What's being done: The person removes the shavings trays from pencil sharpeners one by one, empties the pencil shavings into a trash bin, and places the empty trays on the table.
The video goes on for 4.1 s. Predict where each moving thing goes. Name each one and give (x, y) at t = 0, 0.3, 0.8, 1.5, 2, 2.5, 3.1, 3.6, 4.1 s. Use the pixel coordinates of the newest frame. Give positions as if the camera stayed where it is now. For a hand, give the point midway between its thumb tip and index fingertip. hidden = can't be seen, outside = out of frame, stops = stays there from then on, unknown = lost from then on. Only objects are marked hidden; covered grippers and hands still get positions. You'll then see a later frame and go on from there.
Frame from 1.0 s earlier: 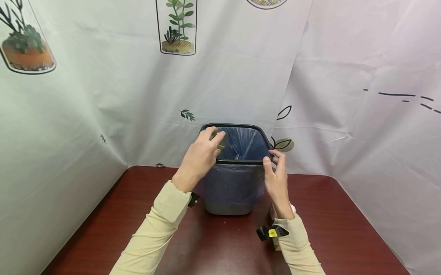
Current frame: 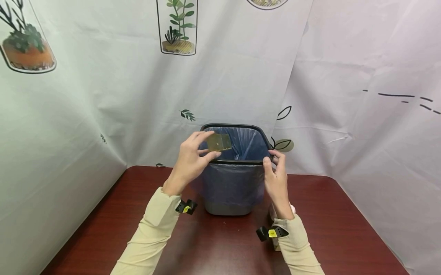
translucent yellow shavings tray: (219, 142) (221, 143) (223, 149) (224, 155) (226, 159) (226, 164) (226, 171) (227, 176) (228, 183)
left hand: (215, 143) (213, 143) (210, 146) (211, 153) (212, 158) (212, 163) (213, 170) (214, 176) (215, 184)

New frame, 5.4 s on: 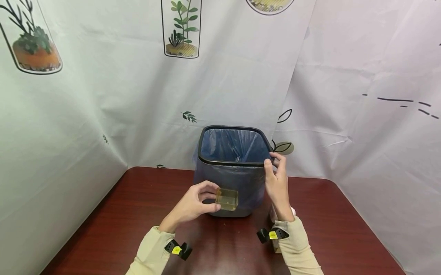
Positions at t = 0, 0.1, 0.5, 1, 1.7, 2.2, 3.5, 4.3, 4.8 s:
translucent yellow shavings tray: (227, 199) (227, 201) (226, 205) (226, 210) (224, 216) (222, 218) (221, 223) stops
left hand: (216, 201) (216, 202) (215, 206) (215, 212) (214, 218) (212, 221) (211, 226) stops

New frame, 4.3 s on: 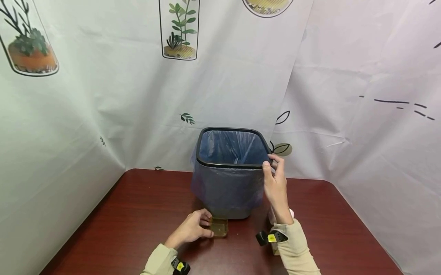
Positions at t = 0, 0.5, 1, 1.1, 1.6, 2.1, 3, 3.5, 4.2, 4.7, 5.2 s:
pink pencil sharpener: hidden hidden hidden hidden (277, 216) (277, 216) (278, 213) (278, 212) (278, 212) (275, 210) (270, 207)
left hand: (209, 229) (209, 231) (209, 232) (209, 232) (210, 232) (209, 232) (210, 230) (210, 231) (217, 225) (232, 230) (238, 228)
right hand: (266, 158) (265, 159) (266, 159) (266, 159) (270, 163) (264, 197) (281, 223) (276, 213) (275, 215) (272, 211) (268, 208)

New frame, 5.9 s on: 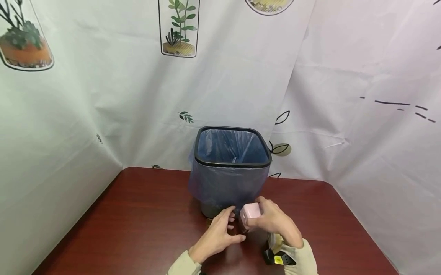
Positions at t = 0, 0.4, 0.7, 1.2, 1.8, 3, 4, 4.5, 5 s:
pink pencil sharpener: (251, 215) (245, 218) (244, 219) (244, 223) (243, 225) (263, 213) (269, 216) stops
left hand: (238, 224) (239, 228) (239, 231) (238, 236) (234, 240) (228, 229) stops
right hand: (248, 216) (240, 221) (241, 222) (242, 227) (240, 229) (261, 213) (267, 218) (267, 218) (268, 209)

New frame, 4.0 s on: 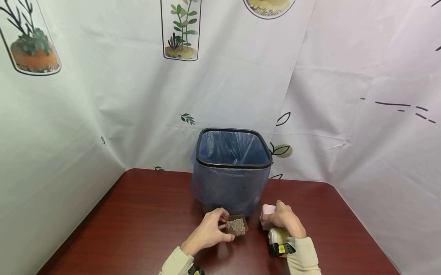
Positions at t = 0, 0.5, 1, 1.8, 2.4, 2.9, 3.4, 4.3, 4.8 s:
translucent pinkish-brown shavings tray: (236, 225) (237, 225) (236, 224) (235, 226) (234, 225) (233, 223) (233, 219) (235, 215) (236, 213)
left hand: (229, 231) (229, 230) (229, 229) (227, 230) (227, 229) (227, 227) (226, 223) (227, 218) (228, 216)
right hand: (268, 218) (268, 218) (269, 210) (269, 158) (263, 154) (263, 156) stops

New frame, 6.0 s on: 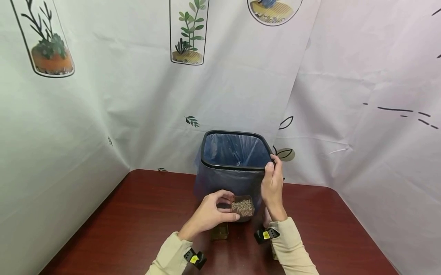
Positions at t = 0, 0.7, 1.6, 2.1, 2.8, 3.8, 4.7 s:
translucent pinkish-brown shavings tray: (243, 207) (244, 199) (246, 191) (248, 188) (253, 186) (252, 172) (240, 154)
left hand: (234, 208) (235, 200) (238, 192) (240, 189) (244, 187) (242, 173) (233, 155)

